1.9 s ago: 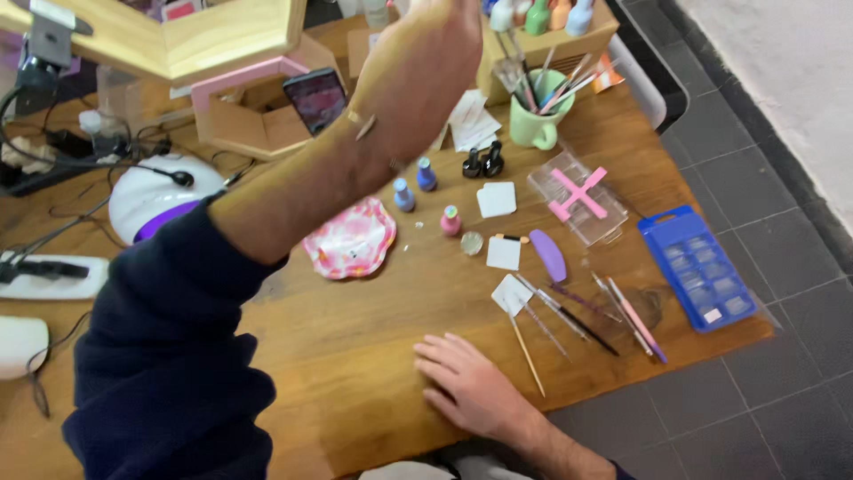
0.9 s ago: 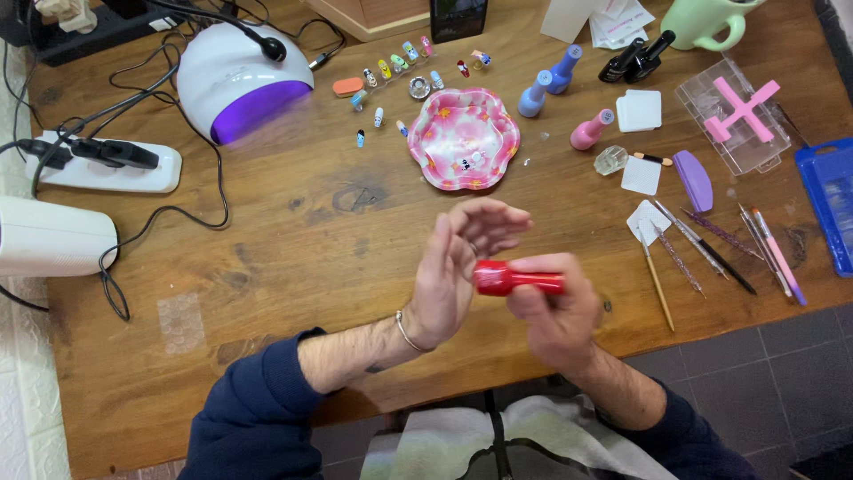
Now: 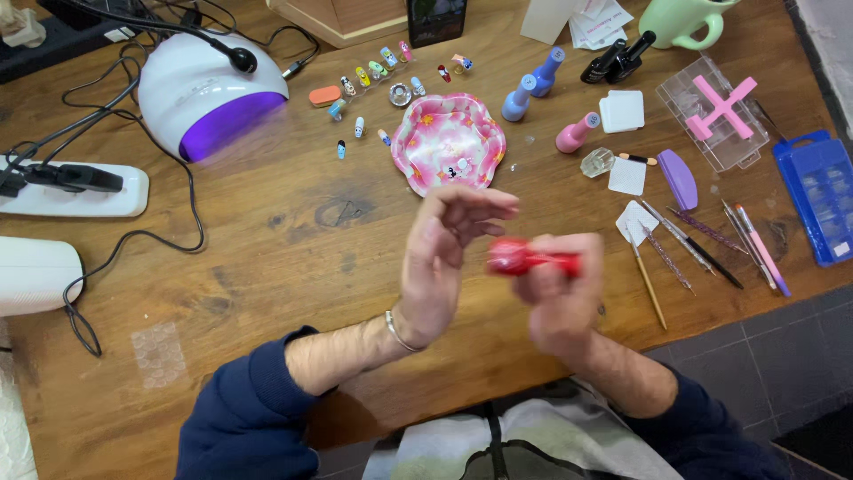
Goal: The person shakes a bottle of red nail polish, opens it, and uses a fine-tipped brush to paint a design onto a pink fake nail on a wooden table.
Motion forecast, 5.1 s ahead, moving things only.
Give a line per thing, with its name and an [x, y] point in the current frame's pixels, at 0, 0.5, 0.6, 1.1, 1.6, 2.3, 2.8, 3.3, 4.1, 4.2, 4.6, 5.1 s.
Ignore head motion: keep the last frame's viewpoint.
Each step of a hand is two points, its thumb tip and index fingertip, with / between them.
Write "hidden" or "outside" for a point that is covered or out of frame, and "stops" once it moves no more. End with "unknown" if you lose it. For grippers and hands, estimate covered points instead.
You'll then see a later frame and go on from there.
red nail polish bottle: [508, 257] [476, 258] [476, 254] [464, 222] [451, 190] [425, 145] [425, 143] [426, 149] [415, 140] stops
red polish cap with brush: [556, 264] [502, 260] [501, 253] [507, 288] [485, 192] [453, 144] [455, 136] [457, 139] [479, 124] [479, 125] [471, 135] [470, 138]
left hand: [436, 224]/[492, 204] [487, 265]/[486, 237] [484, 267]/[476, 247] [480, 287]/[474, 278] [449, 213]/[454, 186] [430, 171]/[430, 137] [428, 166]/[430, 135] [429, 164]/[429, 141] [420, 158]/[416, 135] stops
right hand: [515, 269]/[512, 252] [489, 260]/[491, 239] [484, 262]/[488, 242] [470, 265]/[505, 270] [474, 199]/[476, 181] [456, 140]/[457, 132] [455, 143]/[455, 119] [457, 145]/[450, 127] [476, 128]/[471, 113] [476, 128]/[473, 113] [466, 138]/[467, 128] [465, 141]/[466, 130]

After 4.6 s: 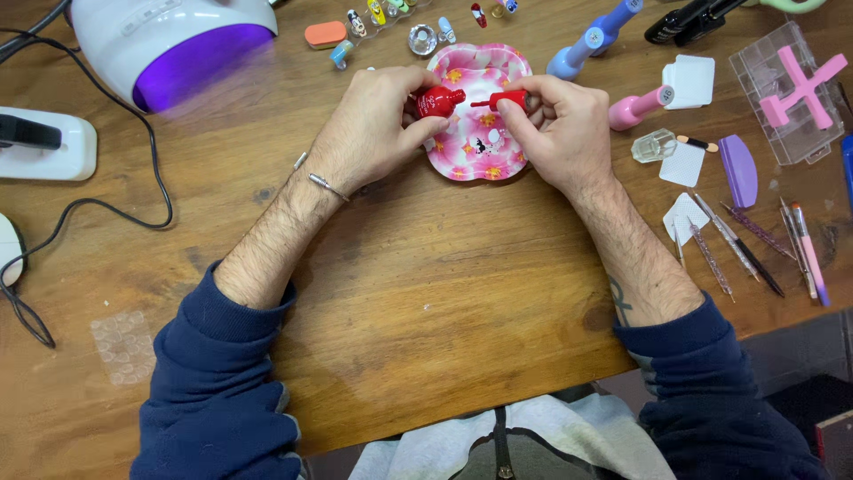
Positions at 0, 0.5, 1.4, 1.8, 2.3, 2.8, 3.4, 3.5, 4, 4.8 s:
red polish cap with brush: [507, 100] [505, 103] [506, 101] [503, 104] [526, 85] [503, 103] [509, 97] [517, 90] [520, 95] [518, 98]
right hand: [501, 103]/[503, 91] [497, 107]/[501, 93] [499, 103]/[500, 92] [496, 108]/[499, 94] [526, 83]/[521, 75] [496, 106]/[498, 92] [503, 96]/[503, 86] [512, 90]/[509, 80] [514, 89]/[516, 83] [508, 93]/[514, 88]

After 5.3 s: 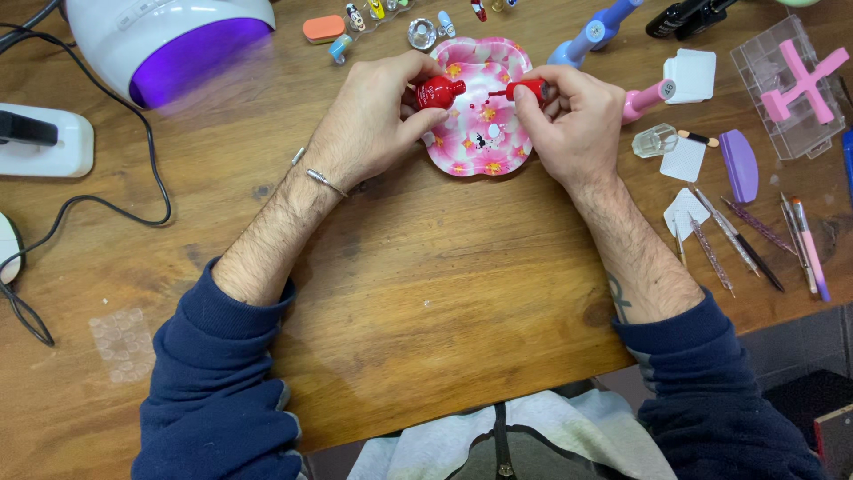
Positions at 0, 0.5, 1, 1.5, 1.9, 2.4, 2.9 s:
red nail polish bottle: [437, 92] [438, 93] [447, 99] [451, 102] [458, 109] [460, 105] [462, 102]
red polish cap with brush: [522, 89] [546, 75] [542, 82] [524, 93] [506, 103] stops
left hand: [439, 115]/[437, 81] [441, 116]/[438, 80] [450, 121]/[449, 83] [453, 124]/[453, 85] [458, 132]/[464, 92] [462, 129]/[468, 87] [468, 129]/[476, 83]
right hand: [516, 86]/[520, 78] [542, 73]/[541, 63] [538, 76]/[536, 63] [518, 89]/[515, 75] [498, 101]/[496, 86] [502, 108]/[512, 101] [499, 114]/[518, 101]

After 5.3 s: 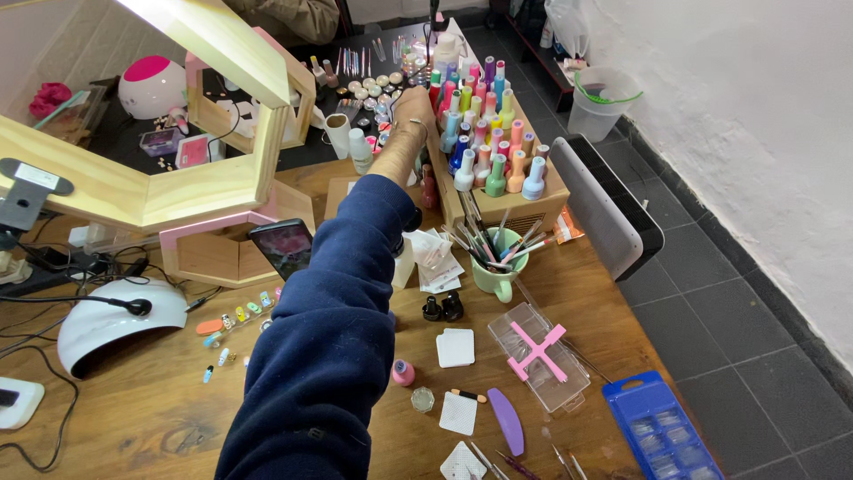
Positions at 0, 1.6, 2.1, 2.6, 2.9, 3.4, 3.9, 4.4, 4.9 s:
red nail polish bottle: [435, 97] [424, 130] hidden hidden hidden hidden hidden hidden hidden
red polish cap with brush: [436, 79] [429, 110] hidden hidden hidden hidden hidden hidden hidden
left hand: [425, 112]/[423, 106] [376, 250]/[387, 249] outside outside [138, 442]/[131, 416] [169, 364]/[151, 343] [180, 338]/[171, 345] [183, 333]/[172, 350] [152, 440]/[136, 401]

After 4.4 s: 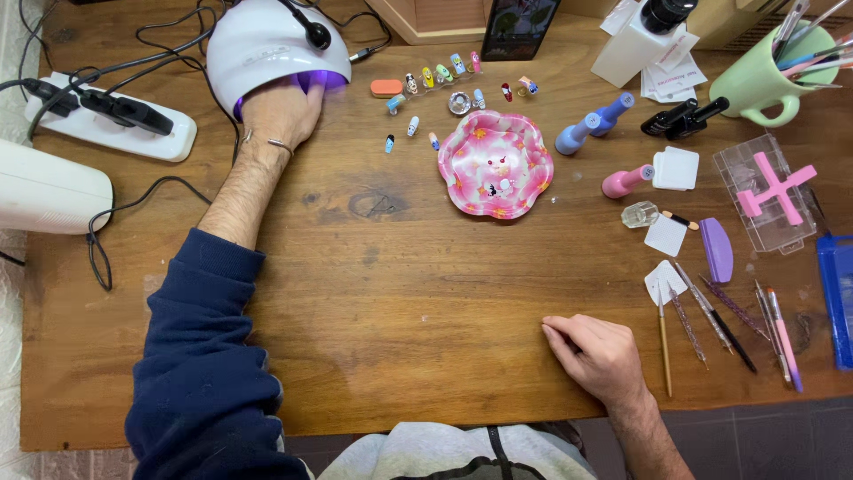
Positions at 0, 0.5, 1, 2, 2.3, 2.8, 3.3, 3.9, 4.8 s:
pink fake nail with face design: hidden [298, 136] [469, 246] [484, 258] [489, 258] [489, 261] [473, 249] [464, 235] [466, 225]
gold-handled fine brush: [664, 341] [664, 341] [664, 341] [664, 323] [659, 329] [608, 287] [564, 234] [557, 208] [544, 216]
left hand: [320, 87]/[298, 107] [324, 187]/[301, 145] [463, 300]/[468, 249] [459, 311]/[483, 277] [462, 293]/[465, 277] [486, 268]/[490, 247] [466, 255]/[467, 249] [458, 239]/[463, 236] [458, 229]/[465, 230]
right hand: [545, 325]/[542, 322] [542, 325]/[539, 323] [559, 321]/[557, 323] [661, 326]/[666, 326] [653, 328]/[658, 328] [601, 271]/[592, 263] [520, 211]/[527, 211] [521, 187]/[521, 186] [510, 190]/[524, 175]

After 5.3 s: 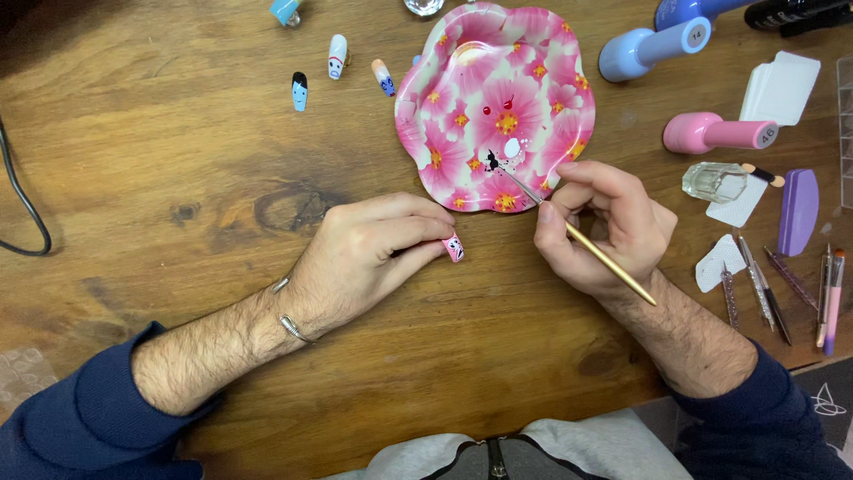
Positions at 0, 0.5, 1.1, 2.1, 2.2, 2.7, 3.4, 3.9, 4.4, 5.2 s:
gold-handled fine brush: [580, 237] [582, 243] [606, 254] [604, 274] [600, 275] [599, 277] [600, 275] [598, 273] [592, 279] [583, 279]
right hand: [523, 186]/[549, 154] [523, 195]/[567, 162] [547, 211]/[579, 180] [511, 212]/[542, 226] [510, 215]/[541, 231] [508, 219]/[536, 234] [507, 220]/[537, 234] [508, 217]/[538, 233] [505, 220]/[533, 239] [504, 223]/[530, 236]

